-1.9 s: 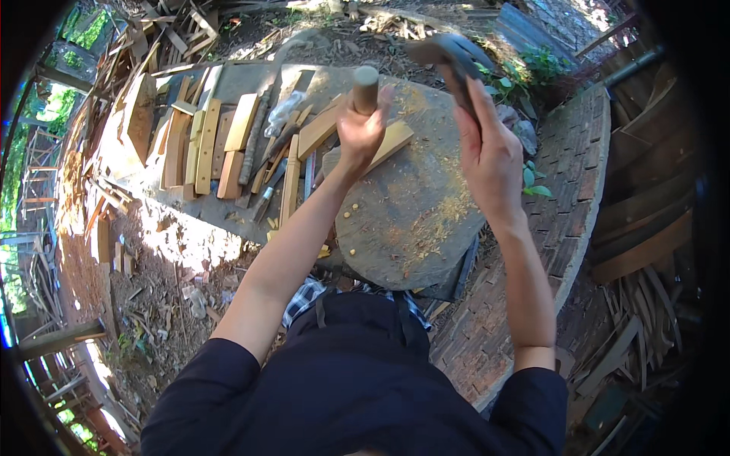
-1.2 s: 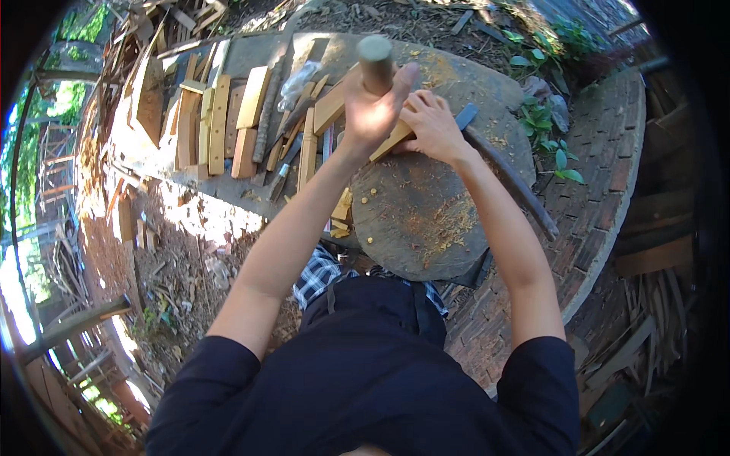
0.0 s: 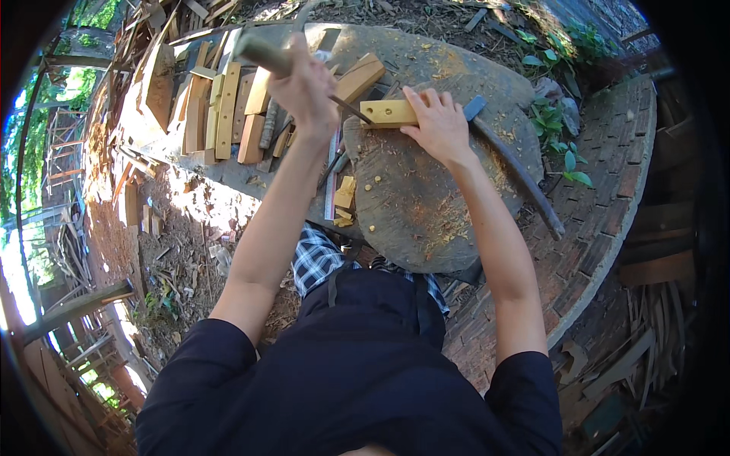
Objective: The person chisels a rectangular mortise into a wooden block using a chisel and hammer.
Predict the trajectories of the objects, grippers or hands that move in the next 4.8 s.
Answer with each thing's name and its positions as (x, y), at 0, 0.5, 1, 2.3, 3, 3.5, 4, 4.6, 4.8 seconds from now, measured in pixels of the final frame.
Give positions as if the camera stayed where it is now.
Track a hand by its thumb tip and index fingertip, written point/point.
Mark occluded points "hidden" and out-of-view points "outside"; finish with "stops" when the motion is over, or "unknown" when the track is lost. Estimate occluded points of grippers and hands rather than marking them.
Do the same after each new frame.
wooden-handled chisel: (294, 71) (310, 62) (335, 51) (357, 43) (380, 53) (388, 54) (373, 47) (339, 79) (334, 90)
claw hammer with dark handle: (510, 160) (510, 160) (510, 160) (507, 161) outside (520, 171) (516, 166) stops
left hand: (309, 39)/(316, 66) (297, 23)/(306, 42) (330, 10)/(335, 27) (384, 23)/(377, 38) (404, 28)/(391, 38) (429, 49)/(409, 63) (409, 34)/(392, 51) (333, 48)/(328, 60) (311, 61)/(312, 73)
right hand: (402, 128)/(408, 96) (402, 136)/(420, 111) (401, 138)/(419, 113) (492, 142)/(503, 135) outside (507, 146)/(511, 118) (400, 152)/(424, 133) stops

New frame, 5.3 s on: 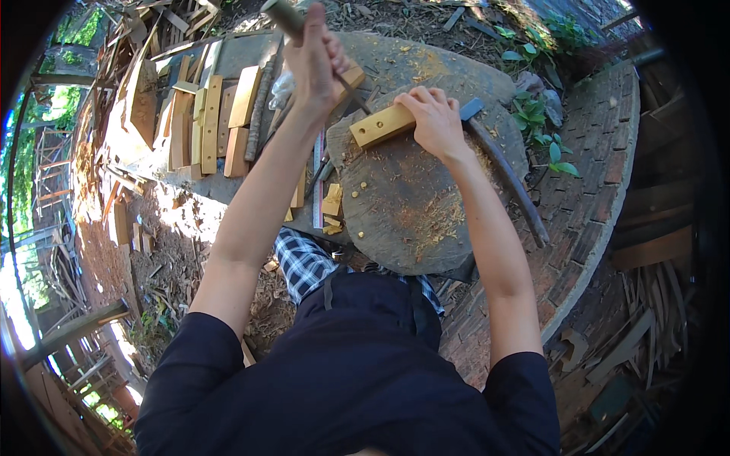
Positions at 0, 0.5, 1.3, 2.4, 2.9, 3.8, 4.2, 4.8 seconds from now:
wooden-handled chisel: (316, 50) (351, 51) (386, 64) (391, 64) (382, 68) (399, 50) (348, 63) (318, 87)
claw hammer with dark handle: (502, 164) (502, 164) (502, 164) (490, 78) (498, 171) stops
left hand: (311, 9)/(319, 41) (368, 13)/(360, 49) (418, 61)/(405, 71) (416, 61)/(400, 80) (417, 63)/(401, 75) (435, 38)/(417, 47) (373, 33)/(353, 44) (341, 57)/(324, 76)
right hand: (422, 120)/(399, 103) (414, 118)/(397, 102) (459, 119)/(463, 93) (480, 55)/(480, 12) (459, 138)/(471, 107) (385, 141)/(389, 106) (383, 140)/(388, 105) (377, 121)/(381, 116)

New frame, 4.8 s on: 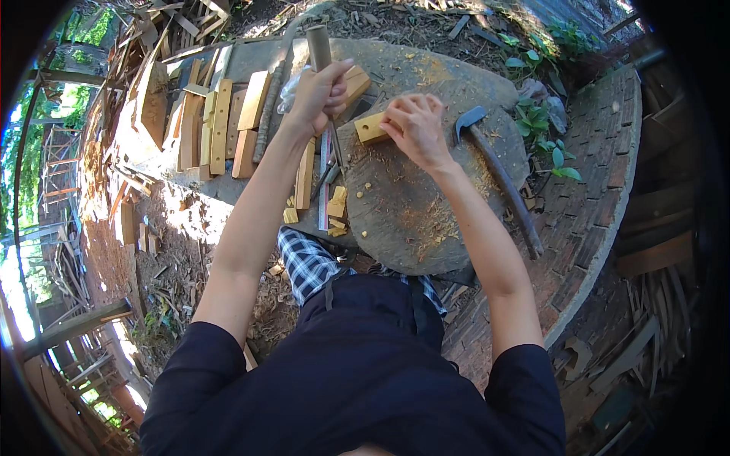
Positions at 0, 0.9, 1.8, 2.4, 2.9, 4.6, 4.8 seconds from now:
wooden-handled chisel: (326, 91) (300, 70) (336, 64) (344, 52) (361, 56) (359, 47) (350, 50)
yellow wooden block with two holes: (382, 124) (385, 130) (398, 125) stops
left hand: (348, 62)/(332, 80) (298, 33)/(308, 55) (347, 28)/(348, 60) (369, 23)/(365, 54) (387, 32)/(383, 60) (383, 24)/(370, 47) (369, 27)/(366, 51)
right hand: (383, 126)/(387, 120) (407, 151)/(411, 121) (401, 150)/(415, 124) (402, 149)/(415, 122) (401, 148)/(414, 122) (409, 146)/(424, 121) (474, 153)/(491, 137)

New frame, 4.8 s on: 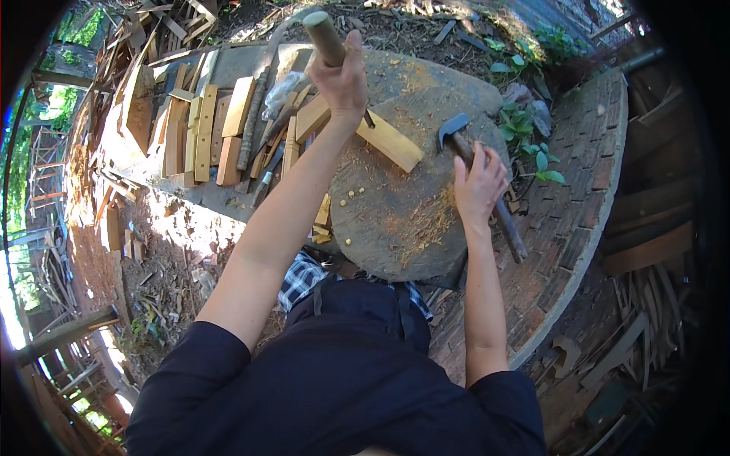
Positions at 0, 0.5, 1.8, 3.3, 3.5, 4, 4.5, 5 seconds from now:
wooden-handled chisel: (335, 59) (356, 67) (355, 68) (333, 63) (341, 69) (369, 70) (371, 75) (366, 71)
claw hammer with dark handle: (484, 180) (499, 83) (483, 178) (483, 178) (483, 178) (487, 151) (489, 17) (476, 80)
left hand: (355, 35)/(351, 60) (376, 46)/(369, 67) (378, 45)/(373, 67) (354, 37)/(346, 64) (360, 44)/(356, 66) (388, 56)/(382, 65) (397, 59)/(385, 56) (394, 58)/(383, 76)
right hand: (457, 160)/(475, 145) (483, 85)/(488, 66) (380, 153)/(395, 125) (379, 153)/(395, 126) (386, 149)/(403, 123) (475, 135)/(481, 130) (448, 20)/outside (452, 73)/(462, 40)

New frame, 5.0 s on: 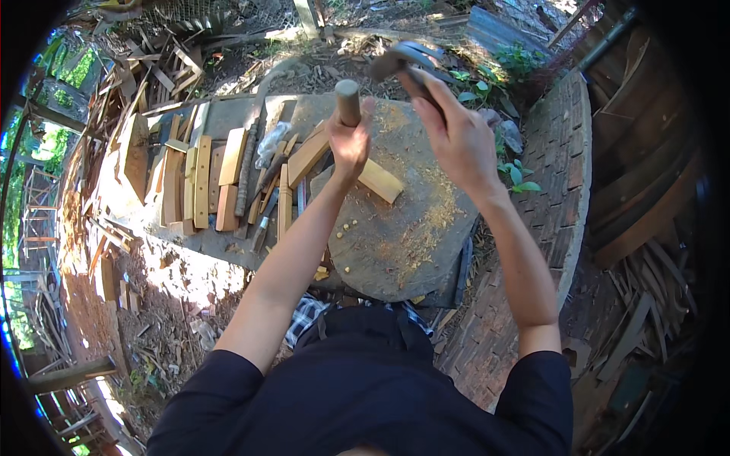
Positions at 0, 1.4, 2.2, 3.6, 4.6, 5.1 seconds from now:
wooden-handled chisel: (350, 114) (300, 150) (324, 107) (359, 110) (366, 114) (354, 112)
claw hammer with dark handle: (439, 108) (465, 202) (465, 202) (465, 202) (467, 178) (465, 87)
yellow wooden block with two holes: (376, 179) (370, 165) (365, 173) (372, 179) stops
left hand: (373, 101)/(365, 118) (281, 117)/(284, 130) (337, 80)/(336, 107) (364, 96)/(368, 119) (390, 110)/(379, 125) (382, 109)/(373, 123)
right hand: (420, 106)/(425, 77) (369, 193)/(384, 168) (373, 195)/(380, 165) (375, 195)/(381, 167) (462, 153)/(471, 135) (438, 81)/(444, 28)

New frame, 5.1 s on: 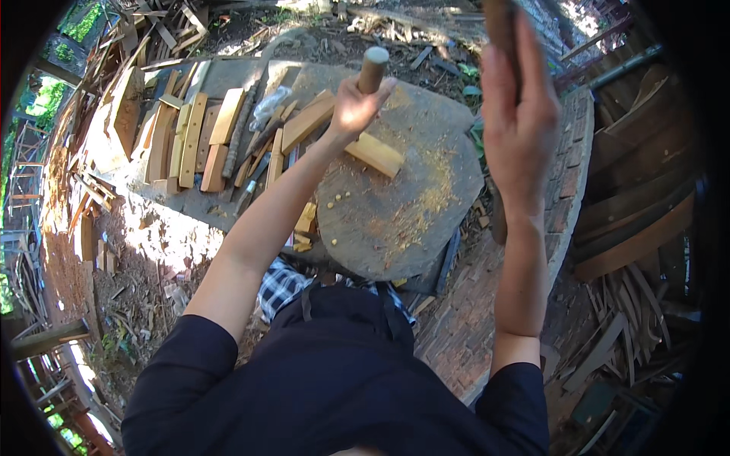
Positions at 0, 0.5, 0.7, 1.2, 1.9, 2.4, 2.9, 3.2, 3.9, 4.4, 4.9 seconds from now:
wooden-handled chisel: (368, 82) (370, 79) (363, 79) (378, 70) (442, 190) (319, 73) (333, 74) (348, 75) (359, 77) (369, 85) (366, 84)
claw hammer with dark handle: (506, 68) (465, 195) (465, 192) (465, 192) (465, 192) (465, 192) (465, 192) (465, 192) (461, 164) (456, 12) (465, 183)
yellow wooden block with two holes: (372, 153) (372, 153) (372, 153) (365, 145) (365, 140) (372, 142) (374, 139) (379, 140) (378, 152) stops
left hand: (397, 84)/(385, 96) (393, 72)/(381, 94) (391, 71)/(380, 88) (401, 68)/(388, 83) (448, 174)/(437, 166) (337, 47)/(329, 57) (348, 46)/(336, 60) (364, 54)/(348, 65) (372, 59)/(354, 67) (393, 71)/(375, 80) (398, 76)/(385, 89)
right hand: (473, 61)/(487, 14) (448, 164)/(452, 140) (413, 161)/(423, 136) (359, 164)/(375, 137) (364, 160)/(383, 135) (366, 168)/(387, 142) (366, 170)/(386, 144) (365, 169)/(385, 143) (446, 155)/(453, 143) (446, 23)/outside (448, 159)/(451, 138)

